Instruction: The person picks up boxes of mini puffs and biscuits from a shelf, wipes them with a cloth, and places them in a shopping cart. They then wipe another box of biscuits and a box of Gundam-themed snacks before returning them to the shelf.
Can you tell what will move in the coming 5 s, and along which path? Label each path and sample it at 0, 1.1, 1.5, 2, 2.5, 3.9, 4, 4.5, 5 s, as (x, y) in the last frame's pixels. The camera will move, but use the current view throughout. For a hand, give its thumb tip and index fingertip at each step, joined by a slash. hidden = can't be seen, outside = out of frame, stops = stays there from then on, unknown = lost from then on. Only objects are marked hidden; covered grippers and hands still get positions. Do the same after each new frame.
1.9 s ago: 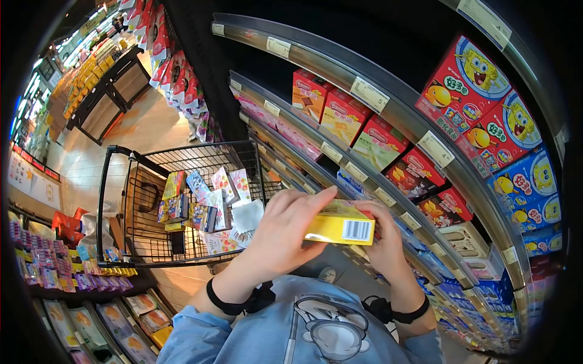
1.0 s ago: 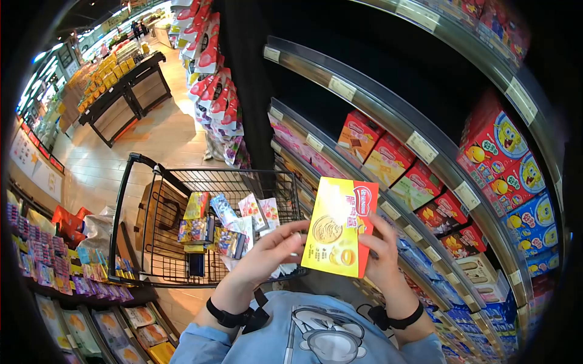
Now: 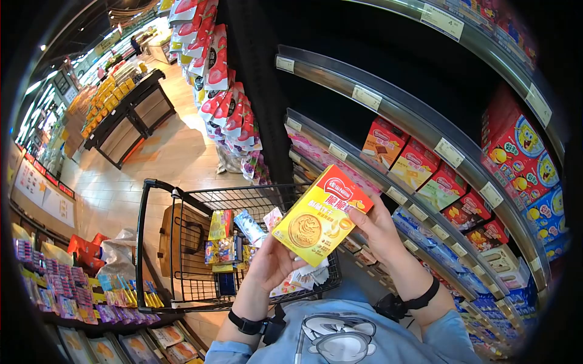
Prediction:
yellow and red Nestle biscuit box: (322, 216) (310, 190) (279, 186) (288, 191) (290, 191) (286, 199) (288, 198) (286, 197) (293, 188)
left hand: (274, 229)/(299, 222) (293, 221)/(286, 204) (253, 202)/(270, 199) (288, 234)/(258, 182) (272, 226)/(256, 185) (280, 206)/(269, 176) (282, 206)/(271, 176) (280, 204)/(268, 175) (275, 205)/(270, 193)
right hand: (352, 210)/(353, 192) (334, 187)/(323, 176) (304, 178)/(294, 176) (305, 178)/(286, 182) (300, 177)/(270, 195) (299, 192)/(285, 204) (300, 190)/(286, 203) (298, 190)/(284, 202) (303, 182)/(304, 184)

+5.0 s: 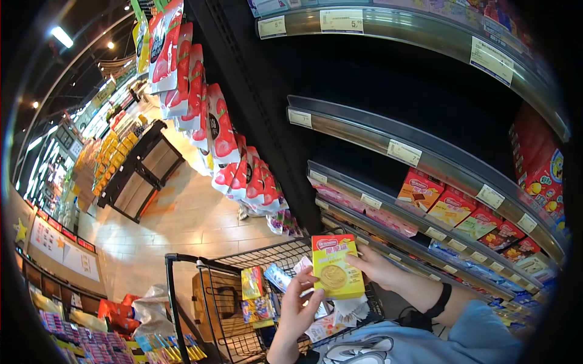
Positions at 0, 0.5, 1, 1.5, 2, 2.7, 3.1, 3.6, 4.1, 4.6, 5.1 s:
yellow and red Nestle biscuit box: (337, 267) (321, 271) (325, 271) (334, 270) (332, 280) (327, 279) (323, 280) (324, 281) (321, 272) (319, 198) (328, 151)
left hand: (324, 292)/(315, 279) (314, 297)/(302, 269) (313, 298)/(304, 271) (320, 299)/(310, 270) (318, 300)/(313, 278) (315, 298)/(310, 278) (313, 298)/(308, 279) (314, 298)/(310, 279) (308, 290)/(306, 273) (308, 224)/(305, 205) (316, 174)/(311, 150)
right hand: (347, 257)/(345, 253) (336, 268)/(342, 248) (335, 270)/(346, 254) (343, 271)/(352, 255) (342, 276)/(347, 272) (339, 276)/(342, 273) (336, 276)/(340, 273) (338, 277)/(342, 274) (334, 271)/(337, 271) (333, 218)/(339, 201) (341, 168)/(348, 154)

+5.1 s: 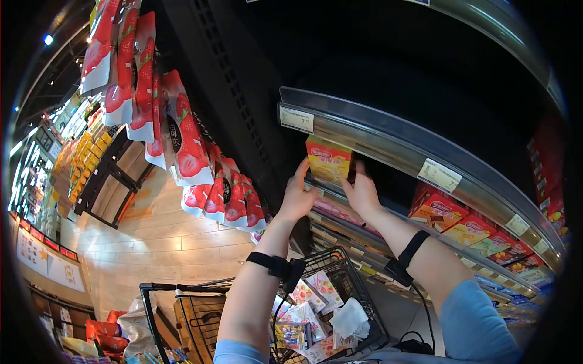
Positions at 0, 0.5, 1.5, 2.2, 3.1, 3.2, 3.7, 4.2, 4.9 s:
yellow and red Nestle biscuit box: (239, 307) (239, 307) (239, 307) (237, 311) (244, 312) (258, 316) (313, 341) (297, 327) (306, 306)
white cleaning cloth: (350, 322) (350, 322) (350, 322) (351, 328) (339, 296) (320, 287) (305, 296) (356, 300) (309, 342)
left hand: (313, 190)/(306, 159) (315, 176)/(307, 145) (275, 341)/(267, 326) (249, 333)/(236, 325) (228, 321)/(248, 316) (234, 330)/(260, 319) (286, 355)/(311, 339) (279, 356)/(303, 332) (278, 344)/(302, 325)
right hand: (343, 181)/(352, 163) (340, 164)/(349, 153) (338, 232)/(340, 211) (340, 321)/(336, 320) (347, 308)/(344, 296) (330, 322)/(324, 306) (327, 330)/(311, 311) (369, 300)/(357, 296) outside

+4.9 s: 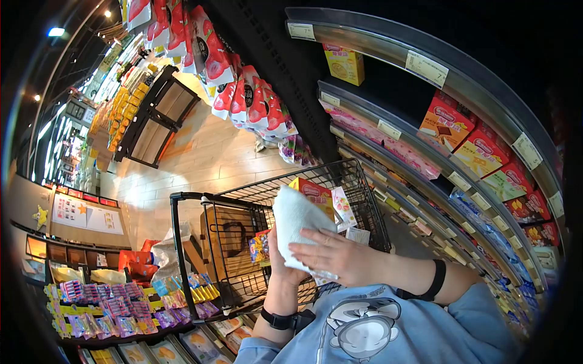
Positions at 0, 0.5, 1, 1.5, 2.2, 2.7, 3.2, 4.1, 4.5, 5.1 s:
yellow and red Nestle biscuit box: (312, 202) (298, 209) (320, 223) (288, 212) (327, 215) (327, 212) (332, 210) (340, 203) (335, 183) (331, 69)
white cleaning cloth: (302, 229) (308, 236) (346, 195) (349, 241) (363, 244) stops
left hand: (274, 227)/(301, 215) (270, 228)/(296, 211) (288, 244)/(308, 220) (263, 233)/(289, 211) (290, 237)/(308, 221) (313, 236)/(308, 218) (316, 241)/(310, 221) (307, 237)/(315, 224) (315, 217)/(302, 190) (323, 96)/(309, 75)
right hand: (322, 273)/(300, 258) (342, 268)/(321, 261) (360, 189)/(342, 193) (346, 243)/(345, 234) (343, 213)/(343, 195) (342, 226)/(344, 196) (350, 204)/(348, 191) (362, 200)/(359, 183) (348, 200)/(345, 180) (342, 87)/(352, 68)

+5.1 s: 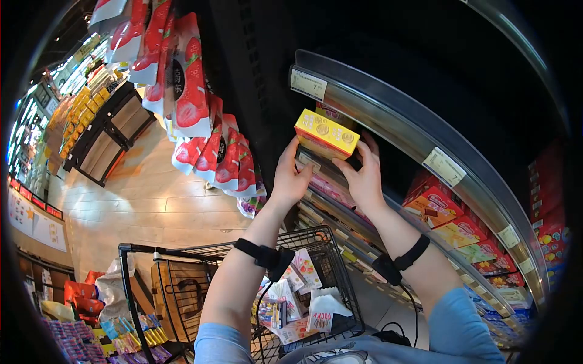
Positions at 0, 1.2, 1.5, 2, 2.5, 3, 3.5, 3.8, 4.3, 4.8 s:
yellow and red Nestle biscuit box: (326, 136) (331, 130) (334, 127) stops
yellow and red Nestle biscuit box: hidden hidden hidden hidden (217, 294) (221, 300) (225, 305) (225, 305) (224, 300) (231, 298)
white cleaning cloth: (328, 304) (328, 304) (328, 304) (328, 304) (328, 303) (328, 301) (335, 294) (337, 288) (339, 281) (338, 268)
blue and gold Gundam snack box: hidden hidden hidden hidden (230, 306) (239, 295) (264, 259) stops
left hand: (310, 165)/(298, 136) (320, 143)/(316, 122) (322, 135)/(319, 118) (298, 165)/(294, 142) (230, 318)/(216, 303) (241, 312)/(233, 282) (238, 310)/(214, 297) (241, 307)/(213, 296) (238, 303)/(219, 303) (227, 295)/(233, 291)
right hand: (337, 162)/(353, 140) (339, 151)/(356, 127) (341, 146)/(360, 126) (347, 164)/(369, 134) (322, 303)/(315, 286) (325, 307)/(323, 300) (333, 307)/(334, 295) (337, 305)/(337, 290) (344, 295)/(341, 280) (342, 298)/(335, 283)

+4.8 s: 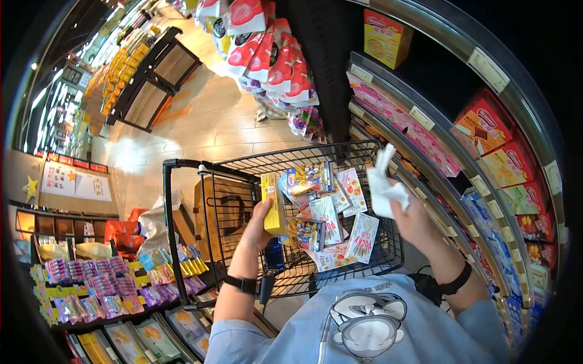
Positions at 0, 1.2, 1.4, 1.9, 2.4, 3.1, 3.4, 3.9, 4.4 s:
yellow and red Nestle biscuit box: (273, 204) (347, 214) (364, 209) (360, 178) (349, 204) (351, 229) (365, 234) (341, 214) (382, 201)
white cleaning cloth: (386, 185) (389, 204) (400, 160) (337, 207) (398, 188) (400, 173) (376, 188) (370, 218) (368, 213)
left hand: (269, 201)/(276, 200) (305, 212)/(333, 200) (322, 203)/(353, 195) (318, 197)/(344, 184) (304, 205)/(342, 186) (321, 235)/(327, 199) (351, 247)/(343, 196) (322, 228)/(316, 194) (353, 235)/(358, 203)
right hand: (389, 207)/(384, 188) (405, 210)/(395, 188) (413, 203)/(409, 171) (371, 256)/(352, 241) (409, 214)/(403, 192) (414, 188)/(406, 167) (411, 229)/(402, 197) (384, 233)/(378, 208) (382, 217)/(374, 190)

